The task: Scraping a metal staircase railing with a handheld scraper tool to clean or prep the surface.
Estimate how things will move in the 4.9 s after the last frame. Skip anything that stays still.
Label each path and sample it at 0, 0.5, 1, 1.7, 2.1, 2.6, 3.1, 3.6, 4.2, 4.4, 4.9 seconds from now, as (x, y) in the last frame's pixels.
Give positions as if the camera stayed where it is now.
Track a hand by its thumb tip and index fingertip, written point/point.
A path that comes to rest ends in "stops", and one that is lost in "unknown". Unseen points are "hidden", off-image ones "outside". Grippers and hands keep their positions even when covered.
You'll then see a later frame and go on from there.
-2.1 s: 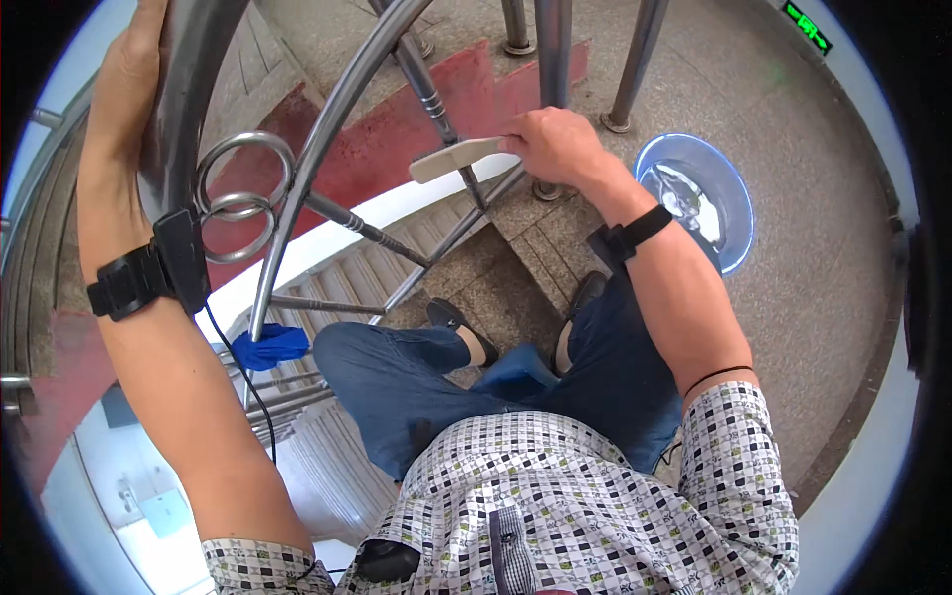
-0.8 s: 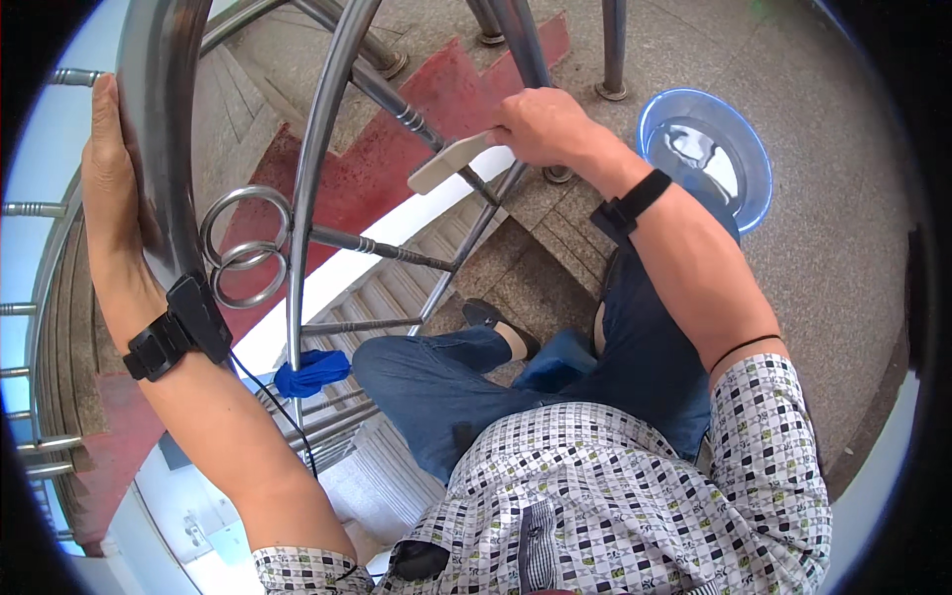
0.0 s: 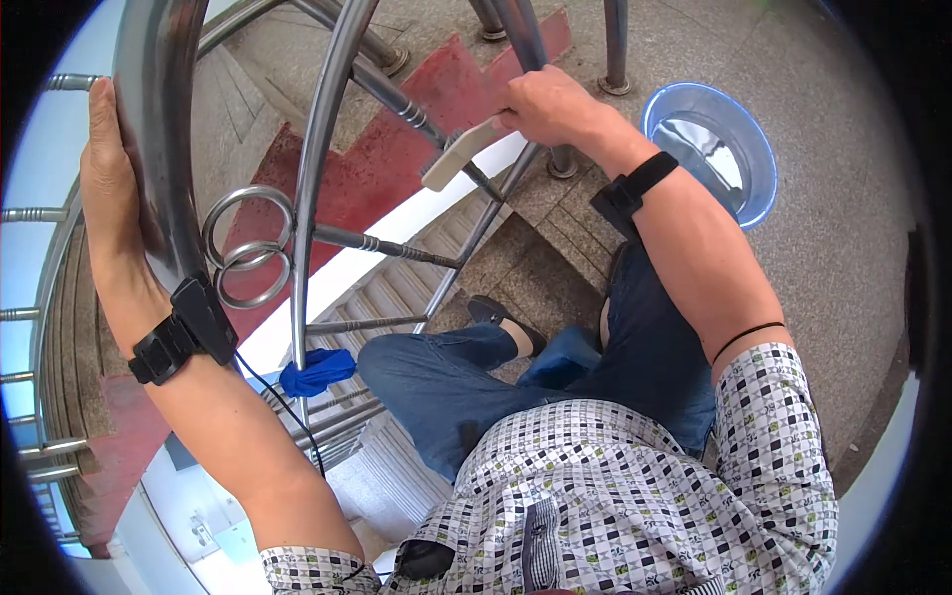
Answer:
beige long-handled scrub brush: (473, 143) (481, 136) (445, 154) (457, 157) (478, 157) (457, 201) (463, 186) (430, 180) (456, 203) (449, 189) (457, 195)
left hand: (111, 86)/(151, 101) (111, 89)/(154, 102) (108, 89)/(154, 94) (91, 96)/(109, 90) (97, 93)/(128, 96) (484, 209)/(513, 221) (469, 194)/(483, 198) (433, 178)/(452, 199) (461, 203)/(476, 207) (452, 188)/(473, 202) (458, 195)/(479, 212)
right hand: (499, 122)/(507, 118) (513, 112)/(515, 107) (473, 140)/(477, 134) (485, 136)/(488, 128) (509, 150)/(515, 146) (495, 219)/(499, 212) (500, 251)/(497, 226) (516, 207)/(529, 210) (526, 200)/(541, 201) (529, 208)/(542, 206) (533, 222)/(547, 217)

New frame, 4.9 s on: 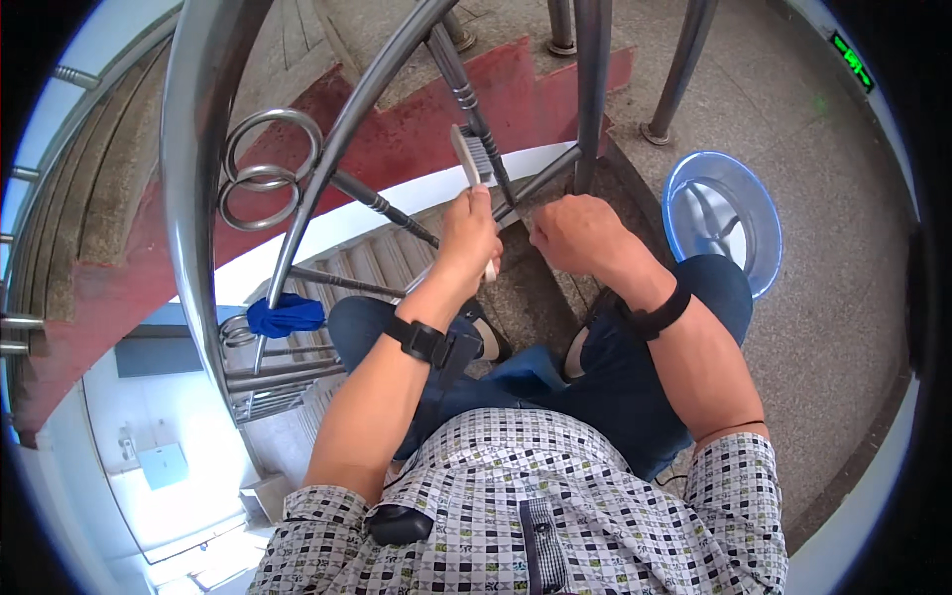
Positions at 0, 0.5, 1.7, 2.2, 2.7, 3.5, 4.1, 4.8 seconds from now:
beige long-handled scrub brush: (476, 184) (458, 157) (472, 190) (454, 164) (460, 163) (454, 164) (459, 172) (474, 187)
left hand: (477, 185)/(491, 207) (461, 156)/(474, 180) (477, 189)/(490, 207) (462, 168)/(470, 175) (461, 167)/(471, 192) (456, 165)/(467, 179) (463, 175)/(474, 187) (474, 187)/(489, 205)
right hand: (538, 233)/(553, 233) (532, 243)/(550, 240) (528, 245)/(542, 240) (537, 238)/(542, 235) (560, 111)/(579, 87) (506, 162)/(532, 110) (509, 159)/(532, 111) (529, 137)/(547, 102)

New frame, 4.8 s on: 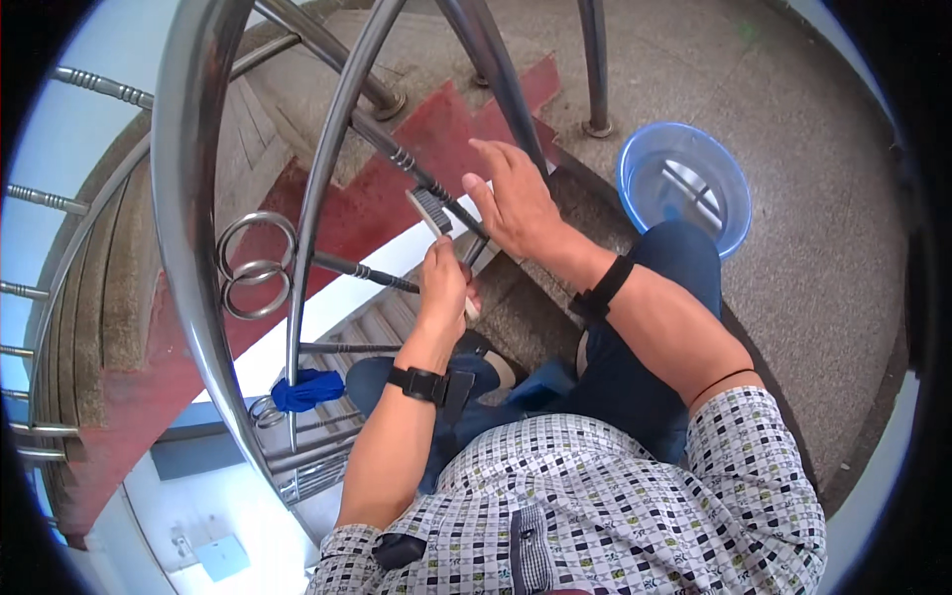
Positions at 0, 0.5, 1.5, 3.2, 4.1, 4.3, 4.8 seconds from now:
beige long-handled scrub brush: (442, 237) (430, 225) (408, 243) (425, 227) (432, 218) (443, 203) (427, 235)
left hand: (442, 236)/(459, 248) (432, 223)/(451, 235) (400, 253)/(397, 254) (415, 238)/(411, 253) (424, 228)/(420, 244) (435, 214)/(432, 232) (420, 249)/(416, 264)
right hand: (471, 180)/(478, 141) (471, 177)/(481, 140) (478, 168)/(490, 131) (480, 176)/(487, 143) (492, 240)/(503, 230) (497, 240)/(504, 227) (500, 251)/(509, 238)

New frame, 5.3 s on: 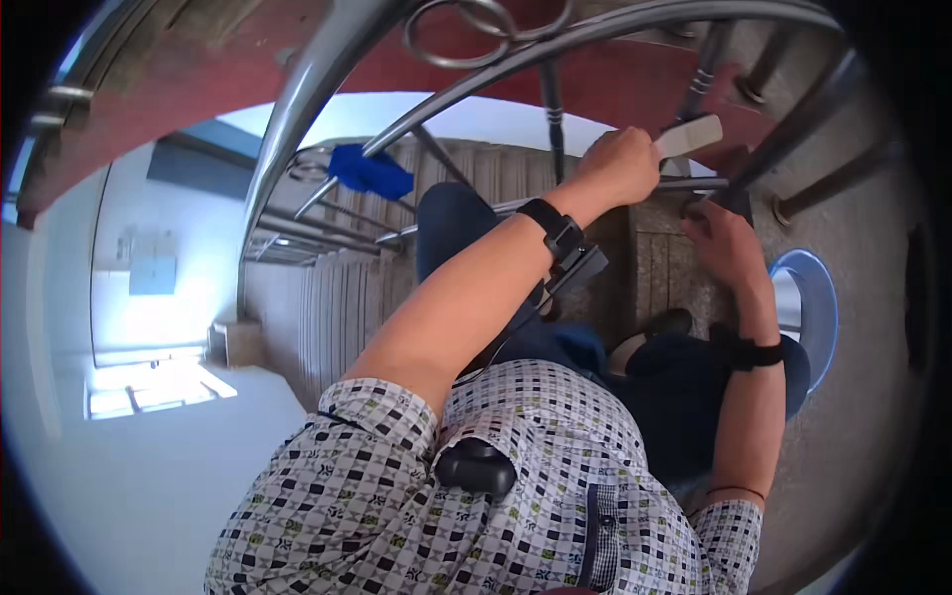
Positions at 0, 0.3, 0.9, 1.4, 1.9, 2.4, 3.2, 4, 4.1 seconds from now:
beige long-handled scrub brush: (666, 146) (655, 146) (648, 153) (666, 140) (635, 143) (646, 142) (655, 158) stops
left hand: (654, 151)/(643, 160) (641, 155)/(630, 164) (632, 160)/(618, 167) (653, 143)/(637, 148) (620, 146)/(605, 157) (633, 145)/(617, 153) (650, 176)/(648, 187) (669, 169)/(671, 186) (660, 170)/(663, 187)
right hand: (689, 224)/(695, 210) (682, 229)/(687, 211) (673, 234)/(683, 229) (665, 234)/(672, 219) (656, 231)/(670, 228) (660, 234)/(669, 231) (661, 234)/(673, 231) (668, 240)/(675, 226) (668, 240)/(674, 225)

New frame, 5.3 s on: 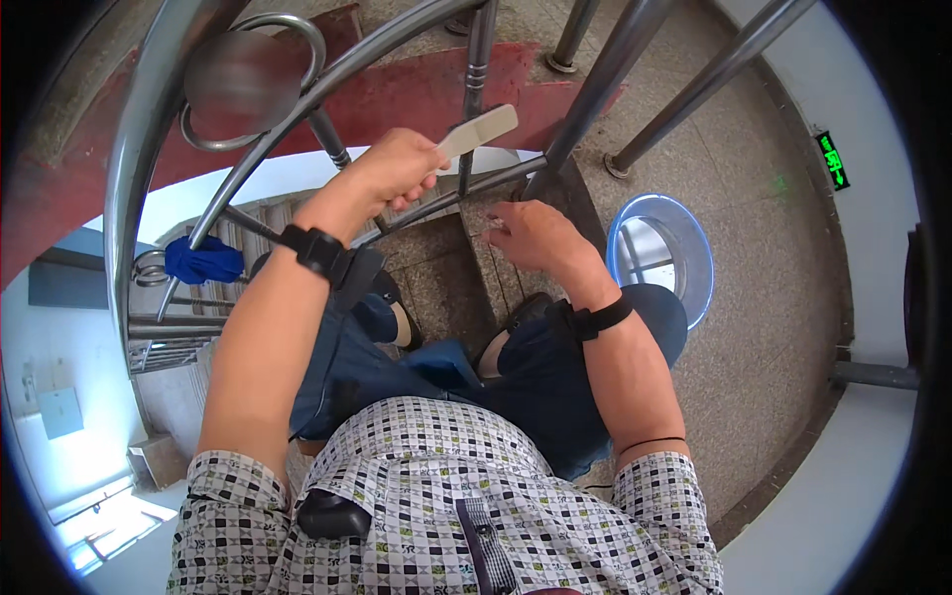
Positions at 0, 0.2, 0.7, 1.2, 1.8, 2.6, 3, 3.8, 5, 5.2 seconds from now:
beige long-handled scrub brush: (455, 144) (464, 146) (432, 166) (442, 152) (445, 178) (456, 184) (440, 149) (446, 137) (462, 185) (455, 162)
left hand: (441, 155)/(444, 171) (452, 161)/(456, 177) (437, 167)/(439, 192) (444, 142)/(457, 167) (444, 168)/(461, 194) (457, 174)/(476, 198) (443, 139)/(455, 162) (453, 136)/(461, 155) (470, 183)/(483, 202) (464, 162)/(474, 181)
right hand: (489, 236)/(495, 218) (490, 235)/(495, 216) (479, 241)/(492, 230) (477, 239)/(490, 230) (485, 241)/(490, 233) (500, 239)/(496, 232) (502, 232)/(497, 228) (634, 252)/(633, 241) (658, 279)/(660, 280) (657, 278)/(659, 280)

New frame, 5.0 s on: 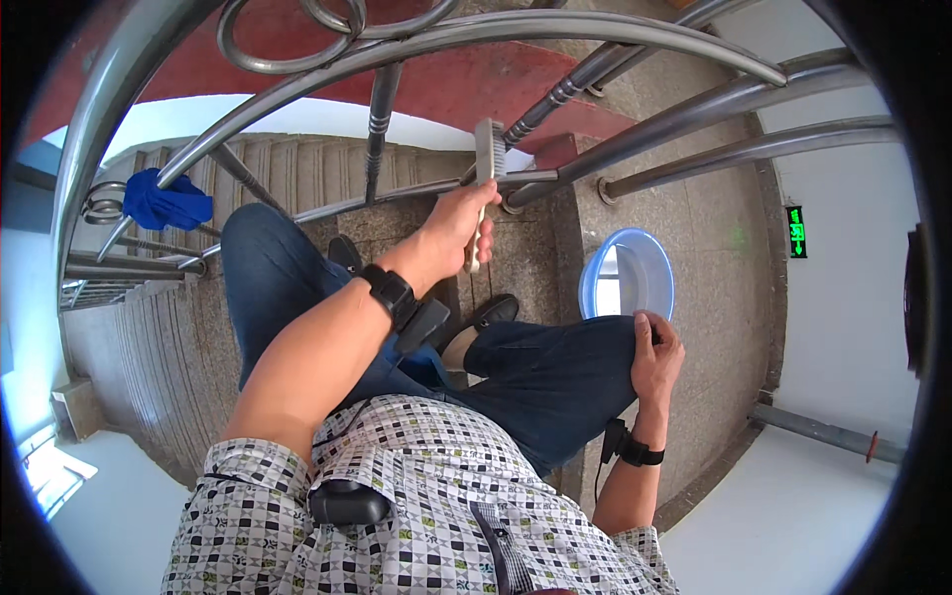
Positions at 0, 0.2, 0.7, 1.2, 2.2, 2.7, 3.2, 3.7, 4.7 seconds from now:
beige long-handled scrub brush: (483, 181) (481, 155) (489, 181) (494, 162) (500, 187) (490, 146) (502, 170) (465, 162) (495, 142)
left hand: (493, 182)/(498, 204) (490, 159)/(493, 179) (496, 184)/(501, 204) (502, 165)/(504, 185) (511, 188)/(516, 208) (497, 143)/(502, 166) (512, 165)/(521, 187) (471, 156)/(476, 177) (504, 141)/(507, 163)

